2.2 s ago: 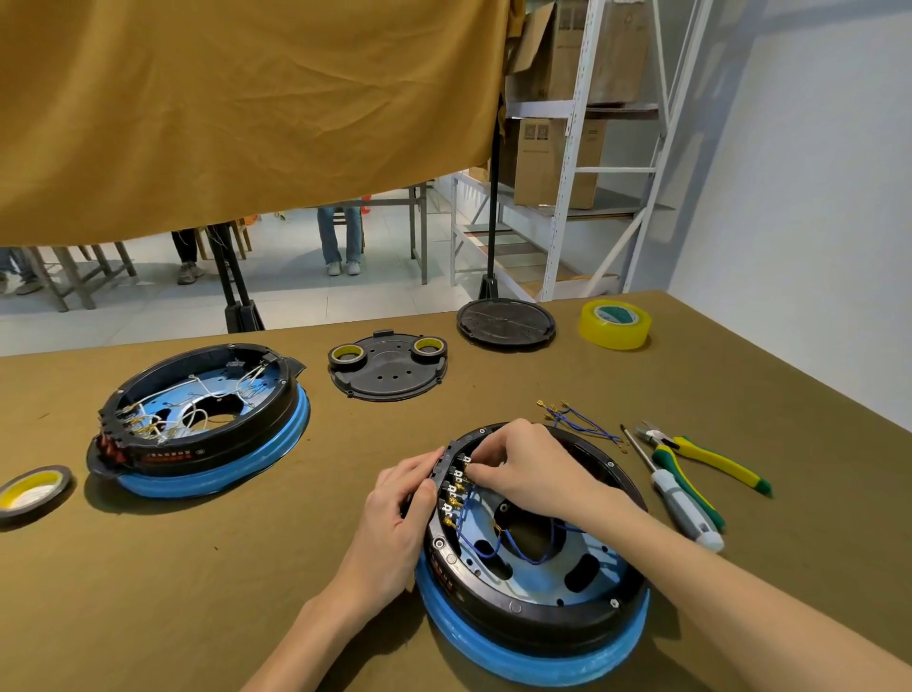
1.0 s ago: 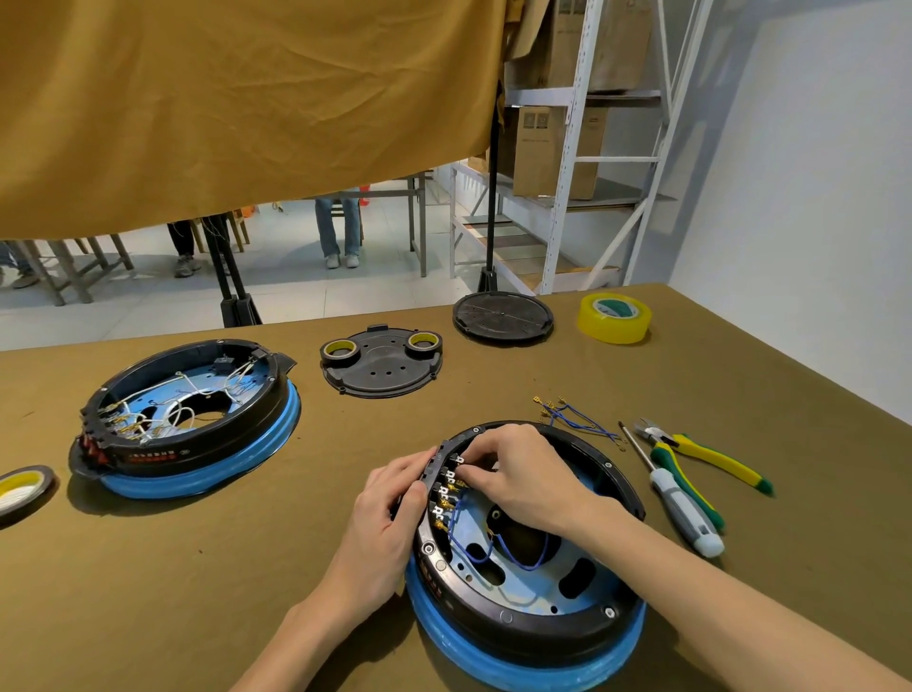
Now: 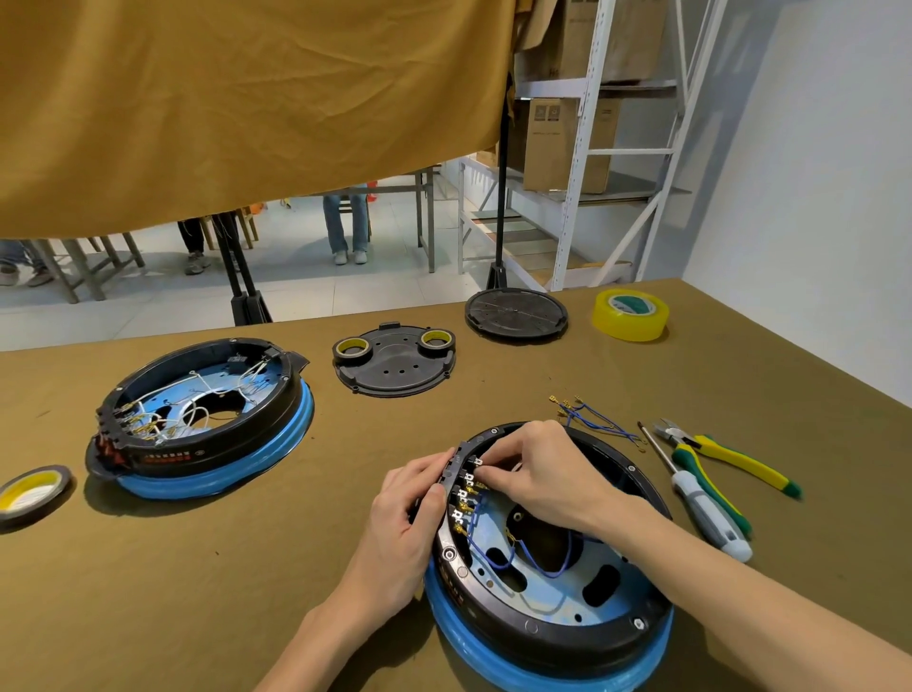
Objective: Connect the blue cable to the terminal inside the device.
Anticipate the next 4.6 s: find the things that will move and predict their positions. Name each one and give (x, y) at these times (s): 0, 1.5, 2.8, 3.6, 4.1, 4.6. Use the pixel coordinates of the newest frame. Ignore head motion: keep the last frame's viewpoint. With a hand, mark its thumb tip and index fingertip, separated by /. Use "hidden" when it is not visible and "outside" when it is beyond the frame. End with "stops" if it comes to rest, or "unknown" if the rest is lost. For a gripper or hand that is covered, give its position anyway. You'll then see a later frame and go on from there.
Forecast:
short blue jumper wire: hidden (485, 493) (493, 493) (563, 408) (566, 408) (577, 417)
right hand: (475, 464)/(472, 465) (488, 467)/(496, 480) (501, 473)/(513, 491) (554, 385)/(552, 400) (571, 381)/(563, 386) (494, 477)/(492, 483)

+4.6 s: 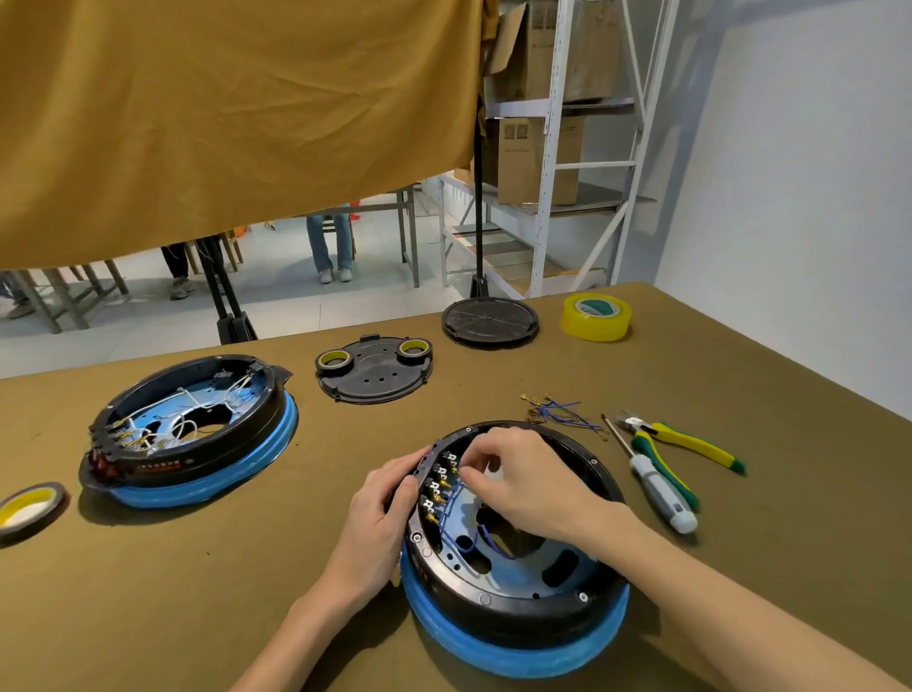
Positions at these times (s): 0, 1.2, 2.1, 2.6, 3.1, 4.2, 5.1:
long blue cable with brass connectors: (482, 534) (448, 510) (454, 513) (457, 514) (453, 530) (479, 518) (496, 502)
right hand: (460, 465)/(460, 471) (425, 505)/(444, 524) (433, 510)/(459, 531) (433, 517)/(440, 524) (453, 542)/(442, 502) (485, 513)/(473, 486) (528, 448)/(522, 444)

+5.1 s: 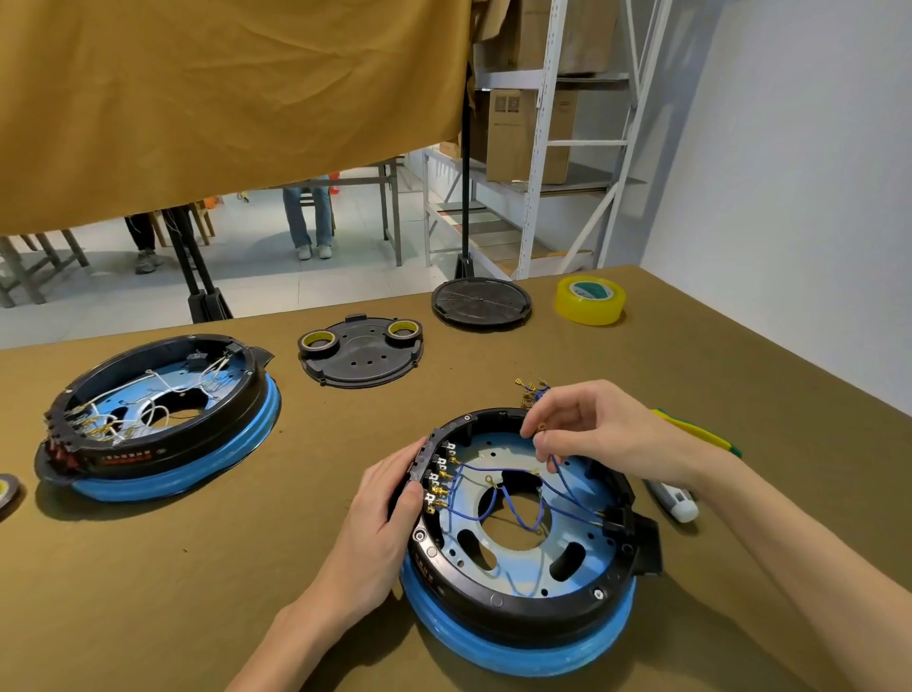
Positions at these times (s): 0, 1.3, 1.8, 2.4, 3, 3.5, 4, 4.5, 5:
long blue cable with brass connectors: (499, 495) (448, 509) (447, 513) (448, 516) (483, 528) stops
right hand: (533, 438)/(527, 435) (436, 486)/(456, 506) (438, 493)/(450, 504) (441, 492)/(441, 494) (440, 474)/(442, 479) (440, 472)/(451, 490) (442, 470)/(458, 485) (439, 472)/(445, 486) (443, 469)/(467, 490)

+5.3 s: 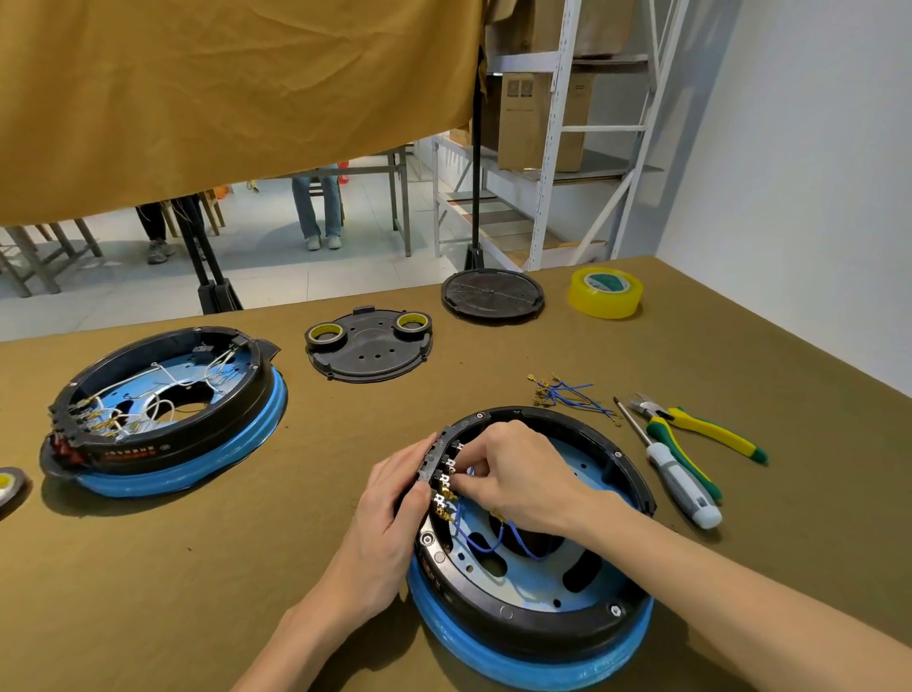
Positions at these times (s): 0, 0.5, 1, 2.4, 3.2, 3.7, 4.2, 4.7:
round black and blue device with blue wiring: (533, 545) (533, 545) (532, 544) (534, 544) (533, 542) (533, 544) (529, 542) (511, 537)
long blue cable with brass connectors: (499, 538) (499, 543) (501, 540) (501, 531) (502, 531) (505, 518) (505, 491) (484, 491)
left hand: (428, 471)/(440, 431) (428, 473)/(438, 431) (429, 472)/(441, 433) (430, 471)/(442, 431) (430, 471)/(441, 431) (429, 462)/(436, 422) (440, 431)/(442, 437) (435, 428)/(422, 409)
right hand: (452, 470)/(482, 492) (452, 468)/(474, 486) (451, 466)/(450, 469) (462, 459)/(471, 473) (467, 459)/(474, 470) (461, 424)/(462, 421) (466, 397)/(461, 397) (554, 410)/(546, 416)

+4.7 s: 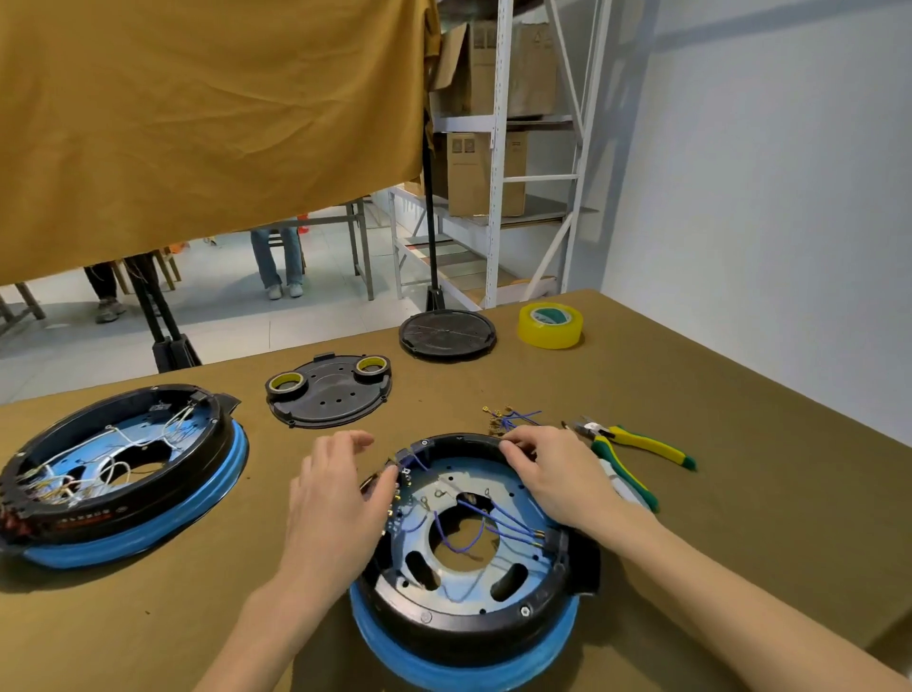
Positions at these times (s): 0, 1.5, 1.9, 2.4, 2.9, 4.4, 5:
round black and blue device with blue wiring: (466, 559) (456, 545) (453, 546) (452, 546) (454, 545) (455, 546) (456, 537)
long blue cable with brass connectors: (440, 519) (513, 519) (512, 521) (510, 523) (468, 449) (427, 490) (516, 409)
left hand: (391, 464)/(379, 447) (523, 520)/(521, 515) (513, 512)/(497, 525) (511, 512)/(497, 534) (476, 444)/(485, 448) (400, 427)/(385, 427) (385, 454)/(400, 430)
right hand: (502, 437)/(497, 443) (486, 426)/(481, 434) (487, 426)/(483, 435) (487, 425)/(482, 433) (489, 426)/(485, 428) (433, 422)/(429, 449) (535, 396)/(531, 420)

